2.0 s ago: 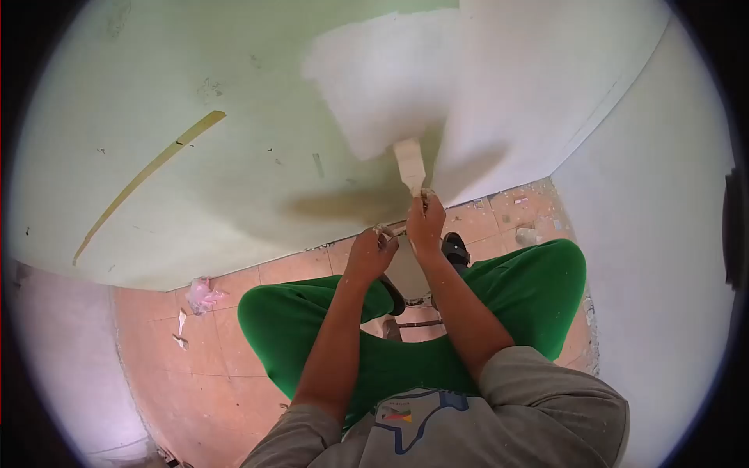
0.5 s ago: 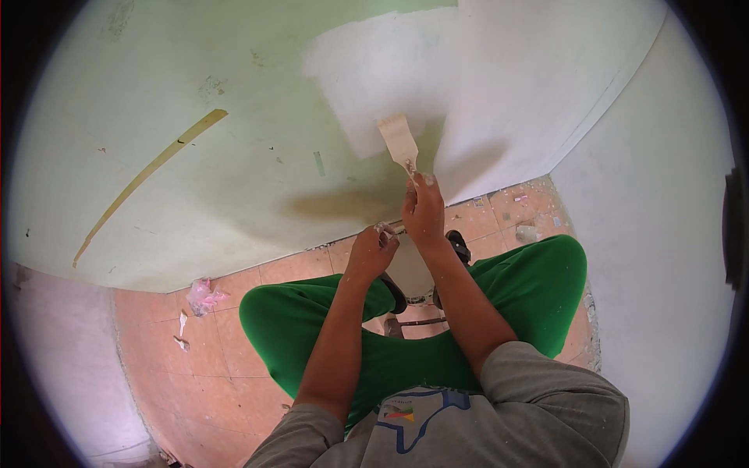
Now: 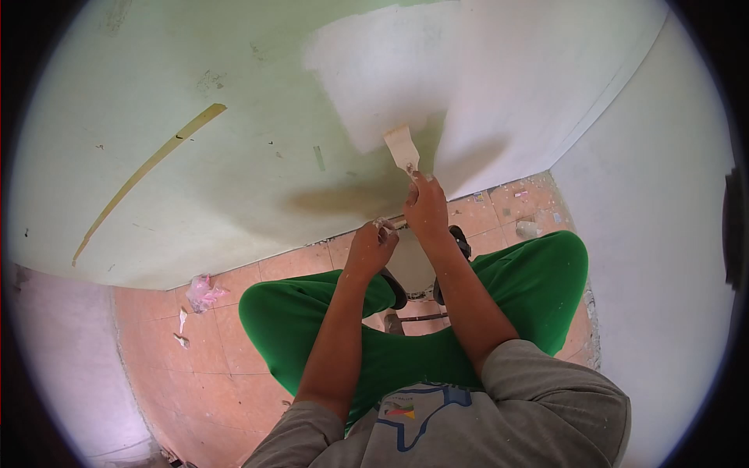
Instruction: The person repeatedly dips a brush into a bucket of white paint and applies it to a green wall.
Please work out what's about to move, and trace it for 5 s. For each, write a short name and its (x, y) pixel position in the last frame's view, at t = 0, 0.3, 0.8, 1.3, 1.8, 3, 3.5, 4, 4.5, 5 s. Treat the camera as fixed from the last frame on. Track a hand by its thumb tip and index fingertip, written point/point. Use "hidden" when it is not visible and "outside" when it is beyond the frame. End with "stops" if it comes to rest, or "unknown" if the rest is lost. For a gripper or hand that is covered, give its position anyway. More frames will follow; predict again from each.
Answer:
wide paint-covered paintbrush: (405, 154) (407, 157) (406, 168) (399, 146) (404, 157) (407, 161) (410, 163) (399, 146) (386, 112) (386, 102)
left hand: (396, 235)/(391, 229) (398, 234)/(394, 229) (398, 236)/(393, 230) (395, 235)/(390, 229) (395, 237)/(390, 231) (397, 238)/(392, 233) (395, 241)/(391, 238) (388, 238)/(383, 232) stops
right hand: (414, 191)/(413, 171) (414, 193)/(416, 171) (416, 194)/(433, 176) (404, 166)/(402, 166) (408, 175)/(412, 176) (413, 185)/(420, 168) (420, 191)/(427, 164) (414, 152)/(419, 140) (404, 120)/(409, 105) (413, 114)/(415, 96)

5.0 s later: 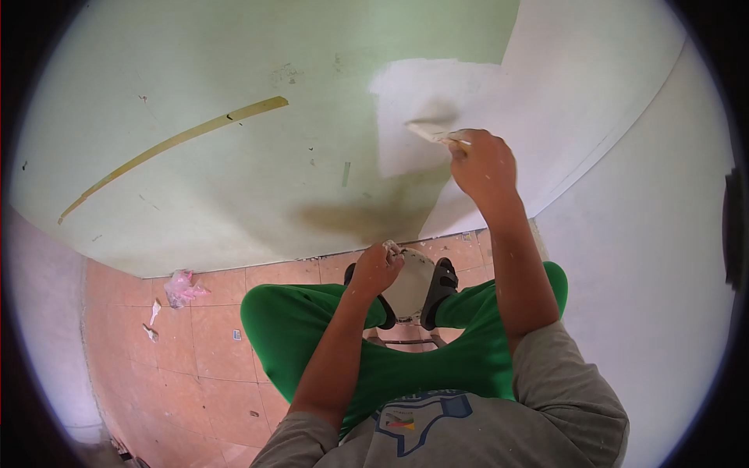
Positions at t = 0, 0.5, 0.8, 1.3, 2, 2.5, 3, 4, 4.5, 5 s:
wide paint-covered paintbrush: (435, 136) (425, 219) (413, 254) (404, 288) (401, 275) (410, 210) (387, 125) (384, 120) (381, 113) (374, 121)
small thin paint-covered brush: (393, 248) (397, 256) (393, 262) (384, 253) (388, 252) (345, 235) (342, 236) stops
left hand: (402, 257)/(396, 252) (404, 266)/(398, 260) (398, 271)/(390, 267) (389, 261)/(387, 257) (394, 257)/(391, 253) (360, 232)/(349, 226) (358, 233)/(349, 226) (351, 229)/(345, 223) stops
right hand: (456, 149)/(459, 136) (432, 233)/(434, 221) (419, 254)/(424, 248) (403, 282)/(401, 285) (404, 287)/(404, 289) (421, 233)/(420, 239) (392, 157)/(384, 168) (389, 148)/(384, 162) (388, 148)/(387, 162) (380, 154)/(378, 163)

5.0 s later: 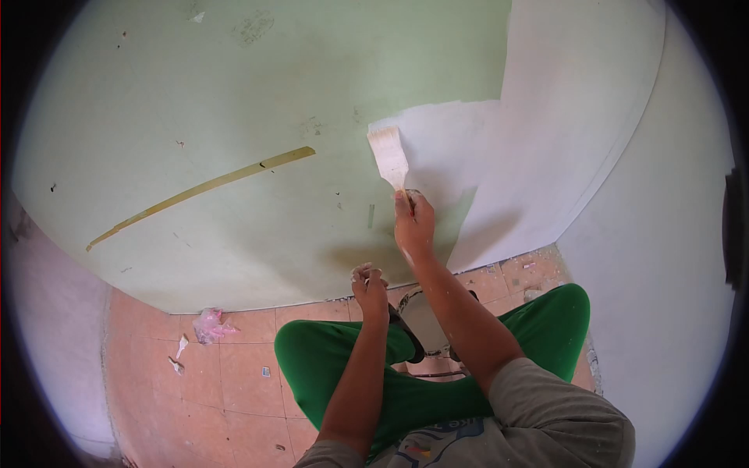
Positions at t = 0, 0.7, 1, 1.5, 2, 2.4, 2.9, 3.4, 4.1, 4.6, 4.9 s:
wide paint-covered paintbrush: (392, 165) (392, 170) (406, 174) (394, 173) (394, 161) (400, 203) (405, 187) (414, 191) (409, 235) (402, 171) (400, 245)
right hand: (400, 195)/(398, 203) (403, 203)/(406, 188) (409, 208)/(415, 191) (399, 213)/(398, 187) (396, 202)/(400, 176) (402, 233)/(406, 209) (410, 216)/(410, 196) (417, 226)/(425, 208) (415, 240)/(418, 233) (403, 206)/(409, 195) (405, 257)/(411, 244)

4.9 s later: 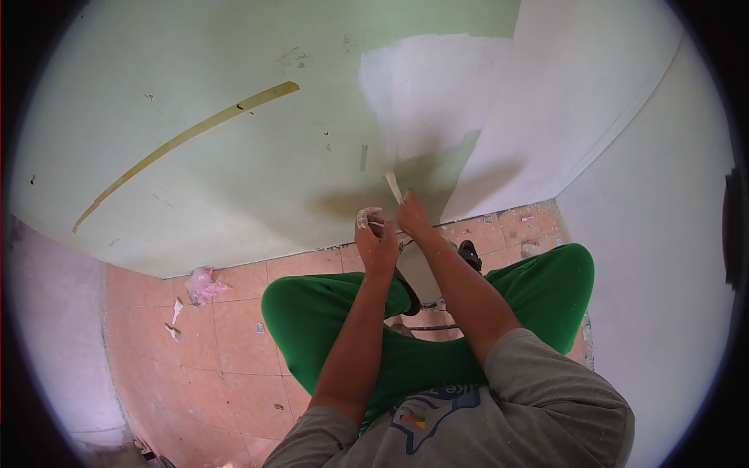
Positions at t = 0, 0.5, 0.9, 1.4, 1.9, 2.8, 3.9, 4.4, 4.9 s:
wide paint-covered paintbrush: (396, 190) (432, 273) (435, 287) (429, 289) (433, 286) (443, 251) (498, 168) (491, 154) (495, 149)
small thin paint-covered brush: (370, 219) (371, 225) (385, 220) (392, 219) (395, 217) (422, 232) (411, 238) (426, 241) (429, 244)
left hand: (386, 218)/(379, 211) (387, 220)/(378, 215) (407, 223)/(391, 212) (409, 224)/(399, 214) (411, 223)/(402, 213) (436, 245)/(429, 223) (426, 243)/(411, 245) (437, 251)/(423, 249) (436, 254)/(425, 251)
right hand: (401, 203)/(408, 190) (432, 270)/(430, 273) (433, 282)/(440, 279) (433, 285)/(438, 280) (433, 282)/(440, 280) (450, 256)/(450, 262) (506, 194)/(509, 186) (497, 182)/(500, 168) (501, 176)/(504, 163)

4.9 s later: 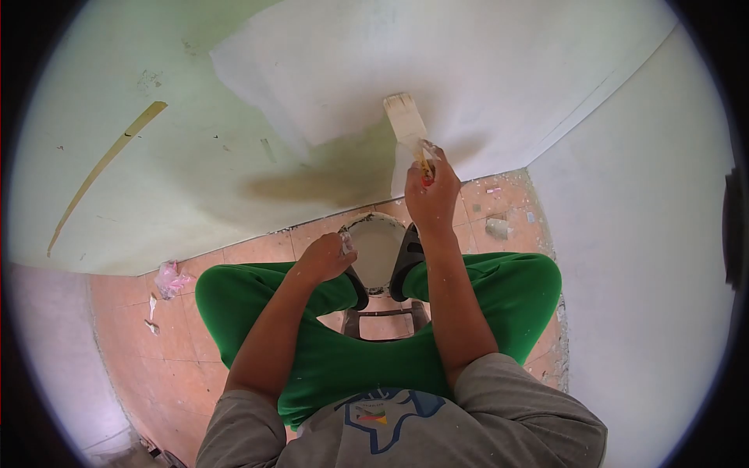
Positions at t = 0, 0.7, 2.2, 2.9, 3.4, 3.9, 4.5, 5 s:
wide paint-covered paintbrush: (410, 129) (402, 154) (399, 151) (414, 108) (406, 165) (421, 151) (407, 153) (405, 119)
right hand: (418, 165)/(424, 147) (412, 176)/(420, 160) (404, 183)/(410, 166) (418, 152)/(427, 137) (410, 188)/(418, 172) (426, 173)/(436, 165) (412, 178)/(418, 167) (413, 156)/(418, 136)

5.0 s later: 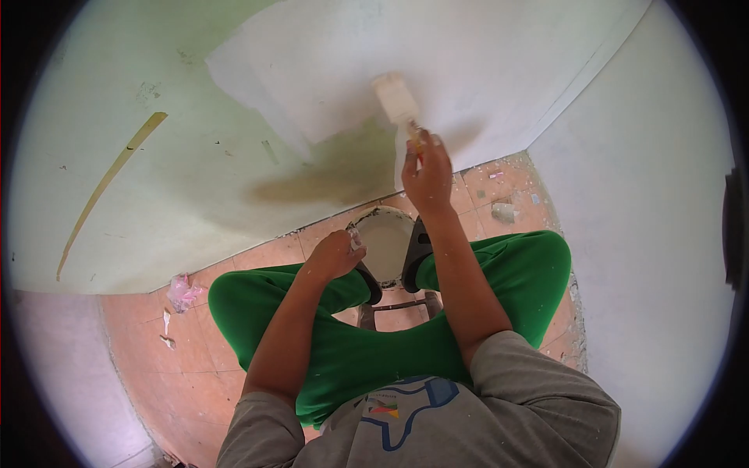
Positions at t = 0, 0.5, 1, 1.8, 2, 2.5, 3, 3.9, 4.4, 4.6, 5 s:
wide paint-covered paintbrush: (401, 108) (404, 147) (408, 145) (390, 135) (391, 146) (393, 151) (371, 132) (380, 148) (363, 152) (371, 170) (342, 170)
small thin paint-covered brush: (355, 239) (355, 239) (357, 239) (354, 239) (355, 239) (356, 242) (349, 244) (353, 246) (336, 250) (341, 249) (343, 251)
left hand: (364, 248)/(354, 244) (365, 250)/(355, 244) (365, 253)/(357, 246) (364, 249)/(351, 248) (364, 249)/(353, 245) (364, 252)/(356, 245) (359, 257)/(351, 249) (362, 260)/(354, 251) (345, 260)/(336, 256) (349, 260)/(341, 254) (352, 260)/(344, 253)
right hand: (413, 142)/(416, 122) (419, 163)/(421, 146) (416, 167)/(419, 152) (399, 164)/(401, 149) (400, 176)/(401, 157) (404, 177)/(415, 158) (378, 155)/(380, 153) (392, 176)/(395, 166) (368, 173)/(377, 163) (375, 191)/(385, 183) (353, 189)/(357, 182)

